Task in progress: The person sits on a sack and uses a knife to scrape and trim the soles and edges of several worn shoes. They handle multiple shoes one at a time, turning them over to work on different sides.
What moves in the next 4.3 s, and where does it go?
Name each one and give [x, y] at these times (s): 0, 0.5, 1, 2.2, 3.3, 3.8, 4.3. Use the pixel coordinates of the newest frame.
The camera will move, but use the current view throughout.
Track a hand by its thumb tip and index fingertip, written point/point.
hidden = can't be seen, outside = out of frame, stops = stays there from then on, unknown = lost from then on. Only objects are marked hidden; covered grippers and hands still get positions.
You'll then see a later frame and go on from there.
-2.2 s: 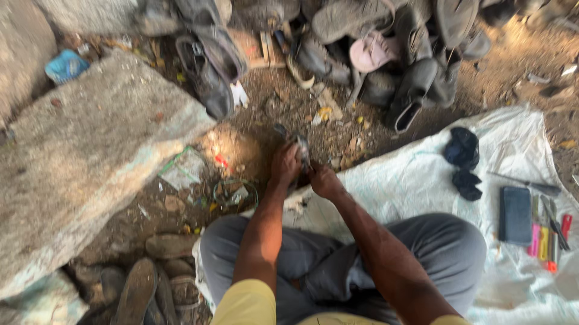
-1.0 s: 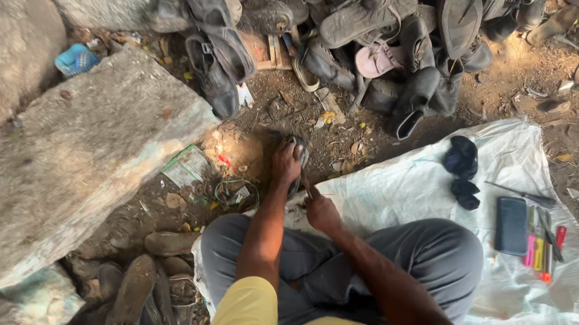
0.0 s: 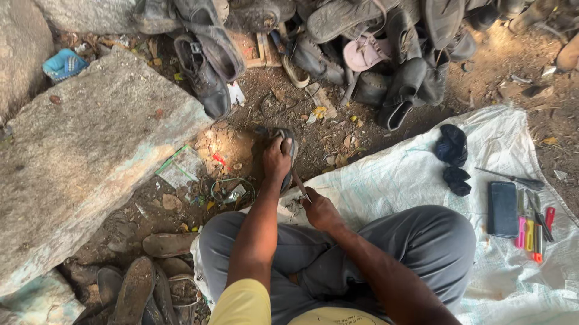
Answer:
knife: [300, 185] [300, 169] [299, 176] [301, 173] [299, 187] [305, 174] [311, 165]
small black shoe with brown sole: [287, 153] [276, 149] [274, 146] [287, 151] [284, 150] [274, 144] [271, 158]
left hand: [289, 140]/[284, 138] [286, 138]/[273, 133] [281, 137]/[274, 135] [293, 144]/[287, 144] [287, 135]/[285, 140] [292, 149]/[275, 137] [287, 146]/[259, 147]
right hand: [302, 198]/[305, 186] [306, 177]/[307, 170] [309, 188]/[309, 182] [301, 178]/[299, 173] [302, 199]/[303, 193] [314, 185]/[312, 173] [313, 174]/[315, 165]

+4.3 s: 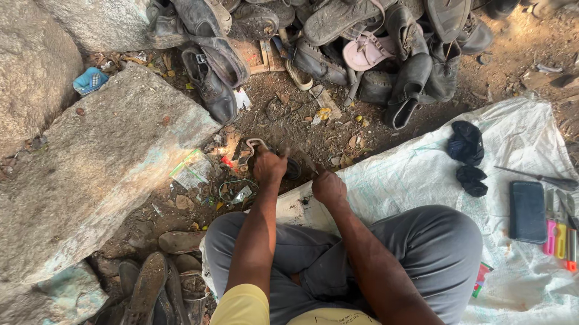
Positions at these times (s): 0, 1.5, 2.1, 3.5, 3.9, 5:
knife: [313, 167] [306, 156] [316, 156] [317, 159] [319, 165] [311, 178]
small black shoe with brown sole: [274, 161] [278, 153] [287, 153] [287, 155] [285, 152] [285, 150]
left hand: [289, 148]/[263, 151] [293, 142]/[287, 143] [290, 135]/[290, 139] [296, 136]/[297, 145] [296, 136]/[296, 143] [294, 131]/[294, 140]
right hand: [315, 176]/[317, 167] [305, 170]/[305, 176] [321, 164]/[323, 156] [321, 161]/[321, 158] [326, 172]/[326, 169] [312, 187]/[314, 179]

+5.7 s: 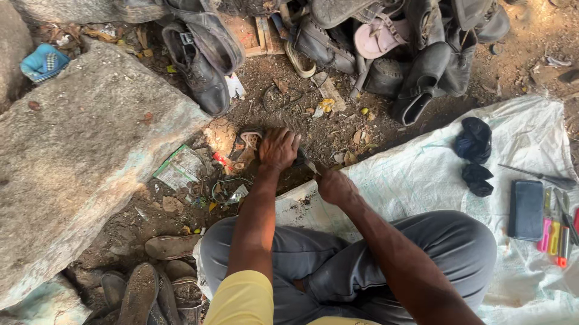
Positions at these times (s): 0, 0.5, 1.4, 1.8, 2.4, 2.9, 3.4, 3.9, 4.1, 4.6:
knife: [311, 167] [308, 175] [317, 164] [321, 160] [294, 140] [305, 162] [306, 164] [305, 169] [303, 166] [300, 169]
left hand: [299, 137]/[291, 139] [298, 133]/[290, 138] [294, 140]/[285, 136] [291, 140]/[280, 139] [286, 136]/[280, 144] [280, 130]/[277, 142] [300, 146]/[285, 140] [293, 137]/[284, 140] stops
right hand: [319, 177]/[320, 171] [311, 188]/[315, 173] [320, 171]/[319, 164] [329, 173]/[331, 162] [299, 146]/[299, 147] [308, 171]/[310, 170] [311, 171]/[311, 167] [312, 181]/[315, 174] [308, 175]/[308, 174] [301, 177]/[305, 172]

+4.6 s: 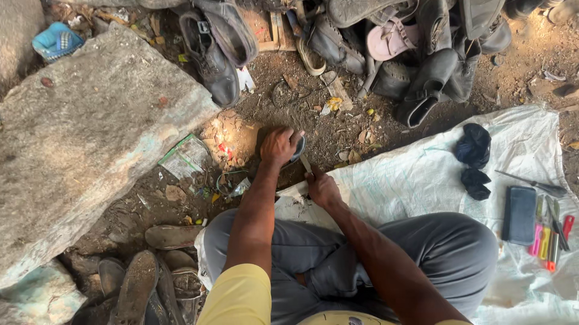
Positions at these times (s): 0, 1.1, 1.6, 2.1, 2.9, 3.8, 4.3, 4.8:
knife: [307, 166] [297, 166] [294, 178] [293, 174] [330, 129] outside [334, 141] [332, 128]
small black shoe with brown sole: [289, 146] [285, 139] [277, 149] [278, 146] [280, 122] [297, 131] [296, 123] [183, 178]
left hand: [301, 131]/[290, 138] [287, 120]/[281, 129] [274, 119]/[265, 121] [280, 165]/[263, 128] [280, 136]/[262, 116] [304, 154]/[280, 125] [303, 142]/[282, 115] [199, 202]/[158, 180]
right hand: [308, 174]/[311, 169] [297, 176]/[298, 172] [297, 188]/[298, 176] [298, 185]/[295, 169] [320, 158]/[329, 145] outside [350, 153]/[346, 154] [327, 133]/[330, 125]

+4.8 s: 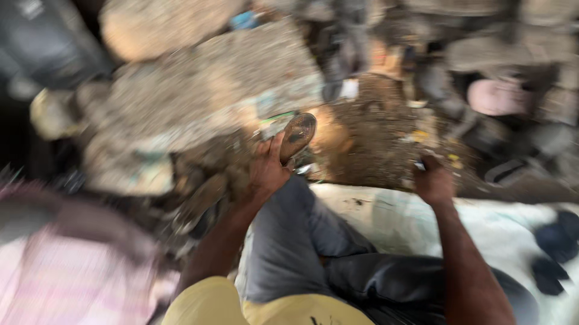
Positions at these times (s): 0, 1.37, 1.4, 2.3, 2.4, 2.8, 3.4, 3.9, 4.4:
knife: [419, 164] [396, 145] [398, 149] [401, 160] [398, 160] [402, 168] [434, 159] [395, 164] [385, 155]
small black shoe with brown sole: [295, 137] [244, 162] [244, 162] [246, 166] [250, 163] [248, 169] stops
black strap shoe with pink lining: [348, 50] [348, 50] [348, 50] [348, 50] [348, 50] [374, 22] [366, 134] [368, 141] [372, 142]
long brown shoe sole: [201, 202] [201, 202] [201, 202] [229, 162] [233, 159] [231, 168] stops
left hand: [291, 163]/[277, 132] [232, 211]/[212, 196] [226, 212]/[205, 200] [266, 183]/[263, 168] [273, 176]/[265, 167] [381, 75]/[367, 62] [348, 151]/[344, 144] [370, 153]/[363, 144] [365, 151]/[367, 151]
right hand: [412, 166]/[419, 162] [399, 162]/[406, 152] [400, 163]/[406, 154] [412, 176]/[416, 174] [411, 175]/[414, 175] [419, 176]/[414, 173] [435, 164]/[432, 159] [399, 182]/[402, 179] [377, 162]/[380, 160]

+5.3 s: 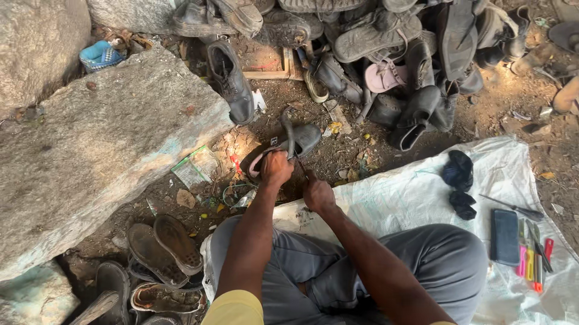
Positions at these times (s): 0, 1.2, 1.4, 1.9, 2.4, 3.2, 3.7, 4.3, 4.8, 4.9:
knife: [303, 170] [299, 170] [298, 175] [302, 175] [296, 171] [290, 183] [282, 189] [285, 192] [297, 187] [297, 186]
left hand: [291, 161]/[287, 159] [292, 158]/[285, 158] [292, 154]/[285, 155] [293, 166]/[289, 164] [293, 167]/[288, 166] [291, 162]/[286, 161] [289, 160]/[284, 158] [293, 160]/[285, 152] [297, 183]/[294, 179] [299, 180]/[295, 177]
right hand: [306, 181]/[307, 174] [301, 180]/[303, 176] [302, 189]/[305, 187] [304, 182]/[306, 182] [299, 173]/[298, 174] [294, 190]/[292, 190] [284, 198]/[286, 202] [285, 201]/[286, 201] [295, 191]/[294, 190] [296, 188]/[294, 187]

